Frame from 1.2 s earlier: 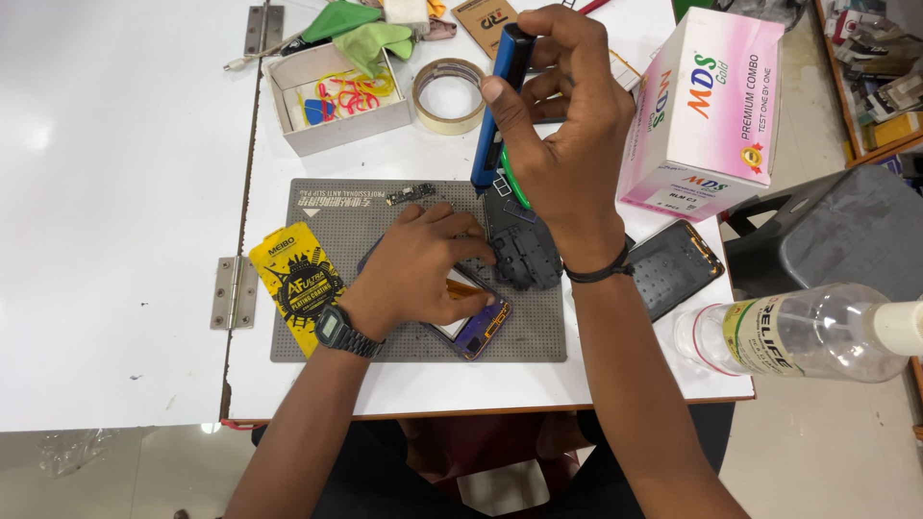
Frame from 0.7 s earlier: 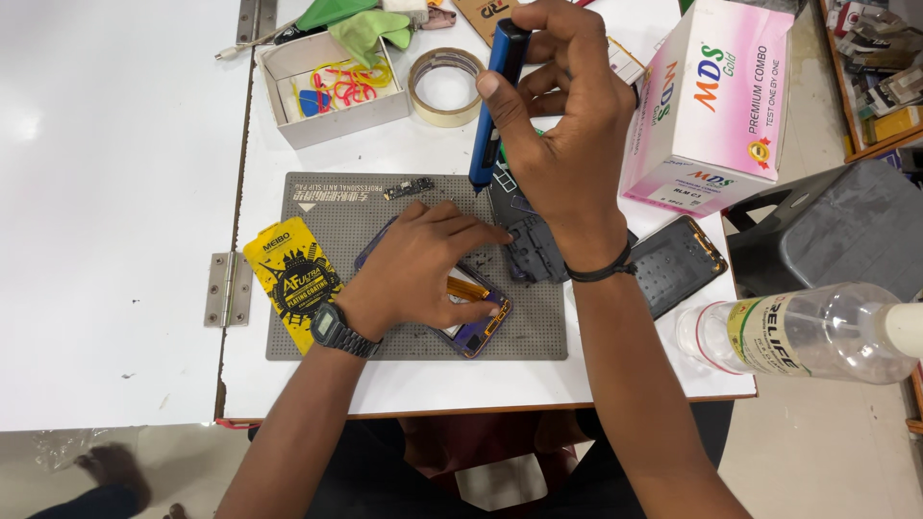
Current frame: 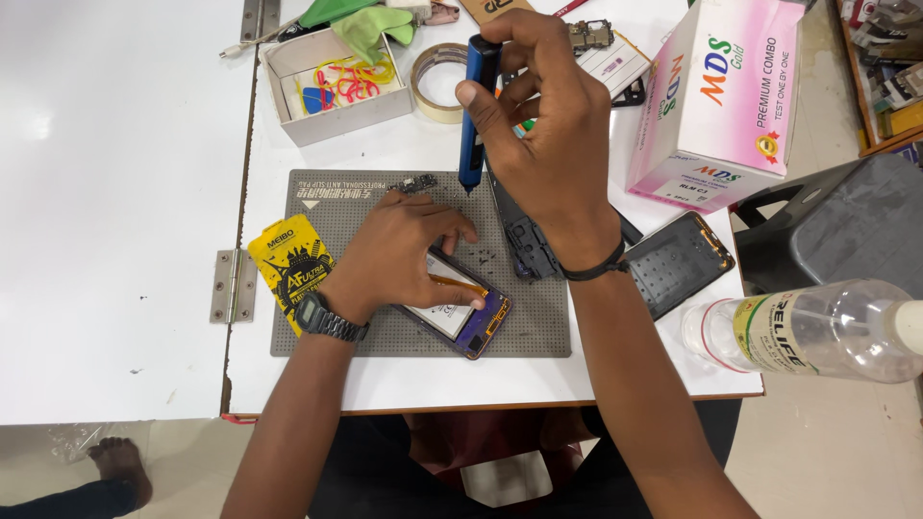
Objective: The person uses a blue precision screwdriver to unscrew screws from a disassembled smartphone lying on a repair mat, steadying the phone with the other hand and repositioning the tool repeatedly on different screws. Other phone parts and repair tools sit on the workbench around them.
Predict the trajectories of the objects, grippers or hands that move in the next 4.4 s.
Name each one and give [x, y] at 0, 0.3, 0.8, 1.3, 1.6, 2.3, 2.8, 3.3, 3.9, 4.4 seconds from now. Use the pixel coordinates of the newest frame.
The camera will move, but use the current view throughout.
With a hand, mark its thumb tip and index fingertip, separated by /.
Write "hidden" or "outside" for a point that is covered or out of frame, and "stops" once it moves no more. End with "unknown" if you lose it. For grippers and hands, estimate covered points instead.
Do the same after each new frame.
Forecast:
left hand: [479, 311]/[467, 246] [488, 315]/[488, 245] [503, 321]/[500, 266] [514, 318]/[507, 284] [508, 274]/[495, 248] [512, 315]/[497, 275] [510, 291]/[494, 253] [497, 285]/[495, 248] [499, 295]/[487, 246] [503, 288]/[481, 245]

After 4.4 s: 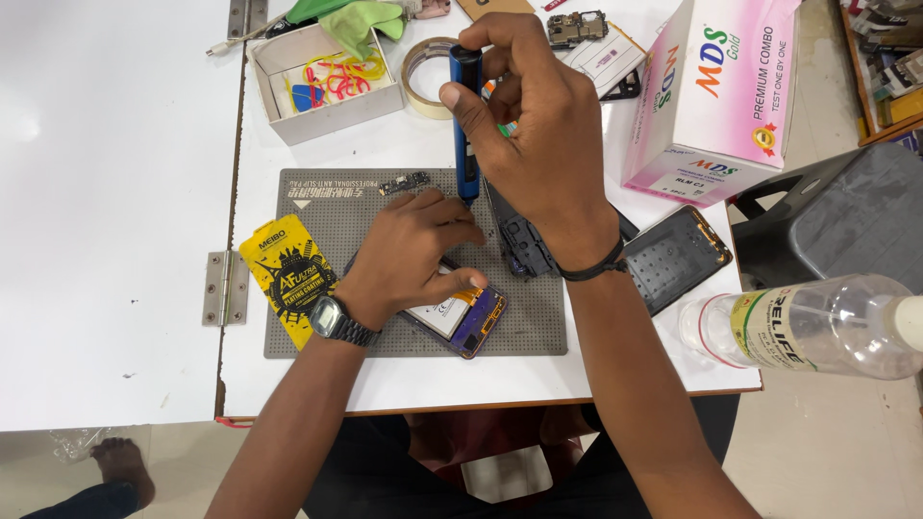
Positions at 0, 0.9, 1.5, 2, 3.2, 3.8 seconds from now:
blue precision screwdriver: [466, 125] [472, 119] [479, 105] [470, 105] [344, 170] [365, 196]
left hand: [494, 288]/[473, 244] [489, 296]/[467, 248] [495, 297]/[470, 247] [459, 254]/[424, 232] [232, 130]/[246, 189] [311, 127]/[299, 184]
right hand: [442, 89]/[474, 46] [454, 74]/[487, 39] [465, 62]/[503, 32] [455, 57]/[493, 28] [374, 200]/[304, 139] [390, 229]/[375, 189]

